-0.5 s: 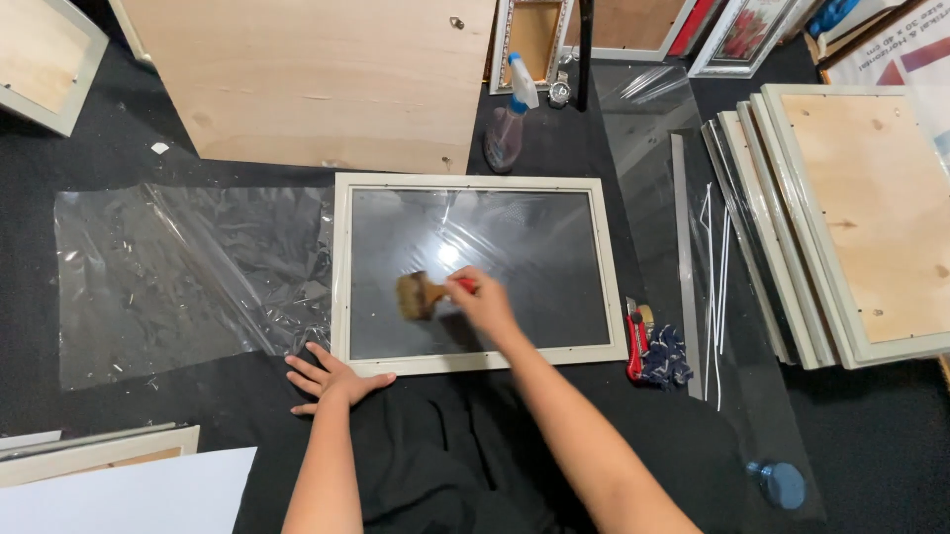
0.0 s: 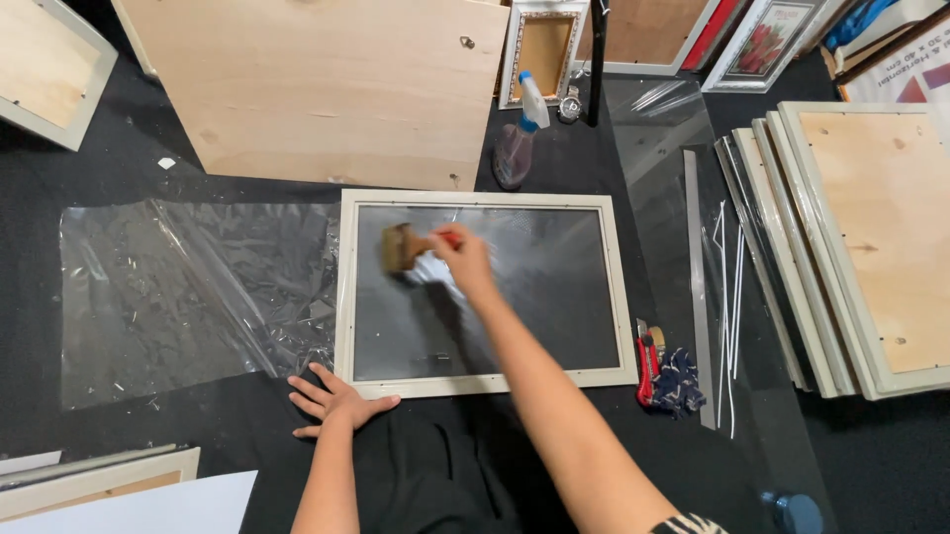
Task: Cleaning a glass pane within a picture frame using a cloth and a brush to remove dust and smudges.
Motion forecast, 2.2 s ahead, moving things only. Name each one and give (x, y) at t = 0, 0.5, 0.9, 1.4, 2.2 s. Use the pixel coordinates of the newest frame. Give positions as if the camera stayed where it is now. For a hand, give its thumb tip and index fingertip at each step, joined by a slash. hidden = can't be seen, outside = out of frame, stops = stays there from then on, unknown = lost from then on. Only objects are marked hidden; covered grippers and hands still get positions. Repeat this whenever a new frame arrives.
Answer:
paintbrush with red-tipped handle: (411, 246) (612, 221) (638, 220) (607, 299) (701, 366)
left hand: (400, 401)/(313, 367) (404, 399)/(311, 368) (402, 400)/(310, 367) (401, 399)/(312, 363) (357, 398)/(285, 379)
right hand: (428, 238)/(431, 232) (635, 208)/(631, 213) (647, 202)/(648, 206) (632, 289)/(634, 287) (714, 364)/(713, 360)

